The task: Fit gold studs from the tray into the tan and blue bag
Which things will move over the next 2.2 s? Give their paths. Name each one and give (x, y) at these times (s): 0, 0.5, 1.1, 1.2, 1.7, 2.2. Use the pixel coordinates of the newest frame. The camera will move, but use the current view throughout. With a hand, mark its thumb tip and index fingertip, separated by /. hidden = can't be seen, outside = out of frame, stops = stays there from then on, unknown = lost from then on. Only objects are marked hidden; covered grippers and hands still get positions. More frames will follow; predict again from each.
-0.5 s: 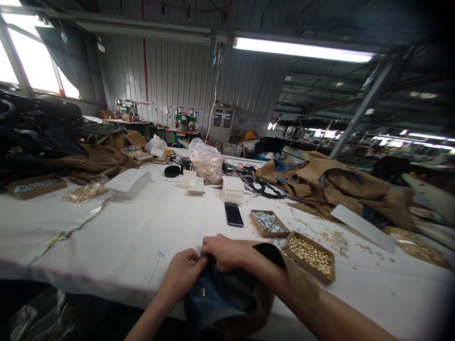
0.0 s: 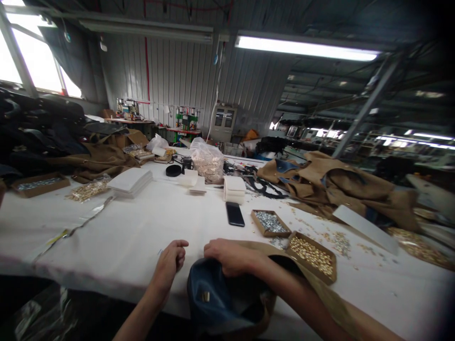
tan and blue bag: (235, 292) (249, 314) (266, 322) (271, 324) (286, 331) (290, 337)
left hand: (184, 249)/(187, 245) (198, 249)/(197, 255) (250, 272)/(252, 285) (250, 274)/(257, 285) (251, 304)/(258, 320) (251, 306)/(268, 309)
right hand: (222, 268)/(213, 267) (222, 272)/(218, 277) (270, 291)/(255, 279) (277, 293)/(260, 280) (283, 306)/(269, 292) (282, 307)/(271, 301)

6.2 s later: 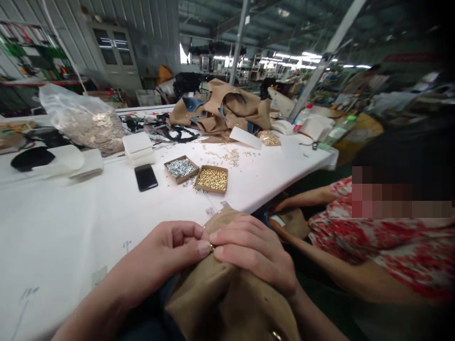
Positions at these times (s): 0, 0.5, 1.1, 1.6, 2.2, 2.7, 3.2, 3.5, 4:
tan and blue bag: (226, 289) (197, 315) (189, 321) (192, 325) (196, 322) (201, 332) (192, 329) (175, 340) (162, 339)
gold stud: (212, 247) (188, 264) (180, 256) (180, 260) (184, 256) (182, 263) (172, 264) (160, 269) (153, 267)
left hand: (218, 245)/(214, 250) (193, 269)/(192, 272) (180, 252)/(186, 260) (178, 251)/(184, 262) (181, 254)/(188, 263) (176, 273)/(184, 294) (165, 272)/(168, 303) (154, 271)/(164, 283) (150, 267)/(163, 264)
right hand: (224, 262)/(217, 255) (200, 275)/(189, 269) (192, 273)/(181, 265) (194, 273)/(180, 267) (197, 270)/(182, 263) (198, 273)/(182, 264) (190, 274)/(172, 267) (170, 279)/(154, 276) (164, 278)/(142, 274)

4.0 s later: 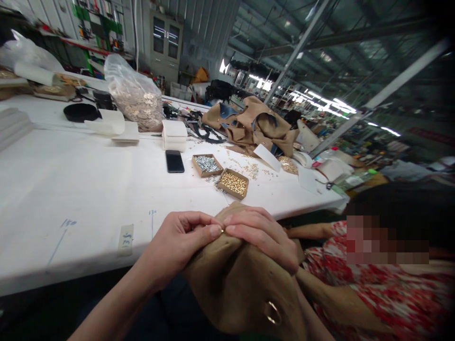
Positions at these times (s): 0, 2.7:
tan and blue bag: (242, 279) (205, 211)
left hand: (227, 227)/(226, 231) (114, 221)/(117, 206)
right hand: (240, 238)/(227, 229) (171, 187)/(178, 187)

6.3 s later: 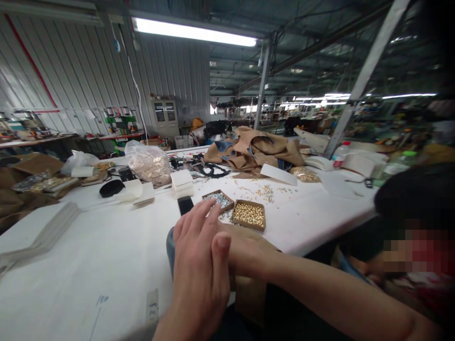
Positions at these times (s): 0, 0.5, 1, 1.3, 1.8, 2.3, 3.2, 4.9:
tan and blue bag: (238, 270) (233, 262) (232, 270) (222, 274) (216, 272) (213, 259) (206, 272) (191, 278)
left hand: (218, 233)/(222, 204) (272, 252)/(247, 204) (214, 214)/(220, 223) (193, 211)/(192, 211) (209, 236)/(213, 234) (205, 282)/(199, 307) (202, 340)/(201, 311) (174, 326)/(173, 293)
right hand: (190, 242)/(181, 249) (221, 234)/(208, 203) (192, 251)/(189, 251) (192, 236)/(196, 239) (220, 267)/(217, 275) (209, 255)/(210, 259) (206, 268)/(203, 265) (191, 291)/(190, 278)

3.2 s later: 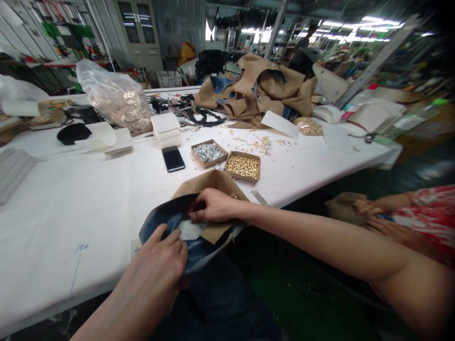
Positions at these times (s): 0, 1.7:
tan and blue bag: (193, 223) (176, 230)
left hand: (188, 278)/(187, 256) (157, 276)/(149, 255)
right hand: (194, 219)/(190, 216) (177, 239)/(177, 227)

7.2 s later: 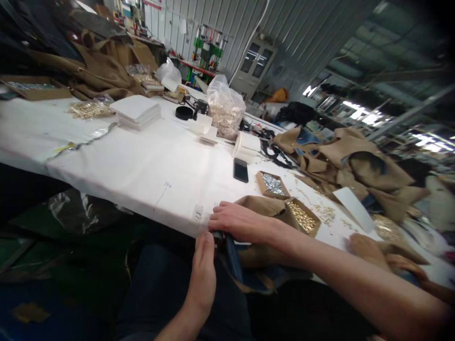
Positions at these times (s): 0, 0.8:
tan and blue bag: (256, 251) (319, 263)
left hand: (210, 234)/(216, 228) (301, 253)/(279, 214)
right hand: (216, 228)/(217, 232) (307, 202)/(299, 194)

